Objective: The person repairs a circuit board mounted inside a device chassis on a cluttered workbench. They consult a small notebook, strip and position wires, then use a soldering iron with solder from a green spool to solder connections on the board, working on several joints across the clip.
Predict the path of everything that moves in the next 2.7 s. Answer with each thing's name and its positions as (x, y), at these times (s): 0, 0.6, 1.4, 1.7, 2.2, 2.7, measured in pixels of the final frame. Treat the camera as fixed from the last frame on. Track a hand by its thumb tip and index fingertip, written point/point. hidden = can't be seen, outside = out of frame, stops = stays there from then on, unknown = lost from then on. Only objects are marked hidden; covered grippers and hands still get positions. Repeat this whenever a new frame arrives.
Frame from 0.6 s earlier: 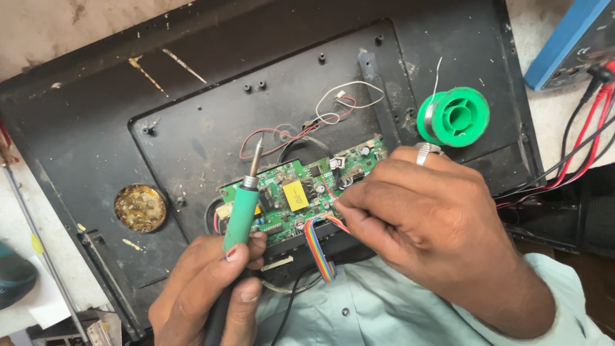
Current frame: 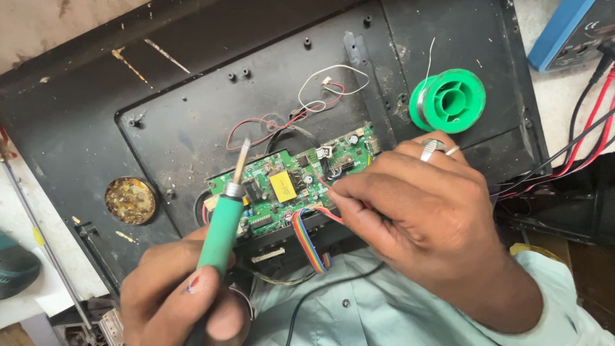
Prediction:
green and black soldering iron: (221, 234) (227, 195) (190, 285) (123, 330) (192, 262) (230, 193)
thin red wire: (326, 185) (318, 177) (305, 185) (325, 176) (322, 181) (320, 176)
left hand: (239, 277)/(203, 268) (194, 240)/(146, 218) (189, 317)/(134, 287) outside (154, 300)/(98, 276) (214, 210)/(185, 189)
right hand: (336, 199)/(346, 192) (328, 198)/(335, 185) (323, 202)/(324, 186) (333, 180)/(335, 170) (329, 189)/(345, 180) (328, 187)/(345, 177)

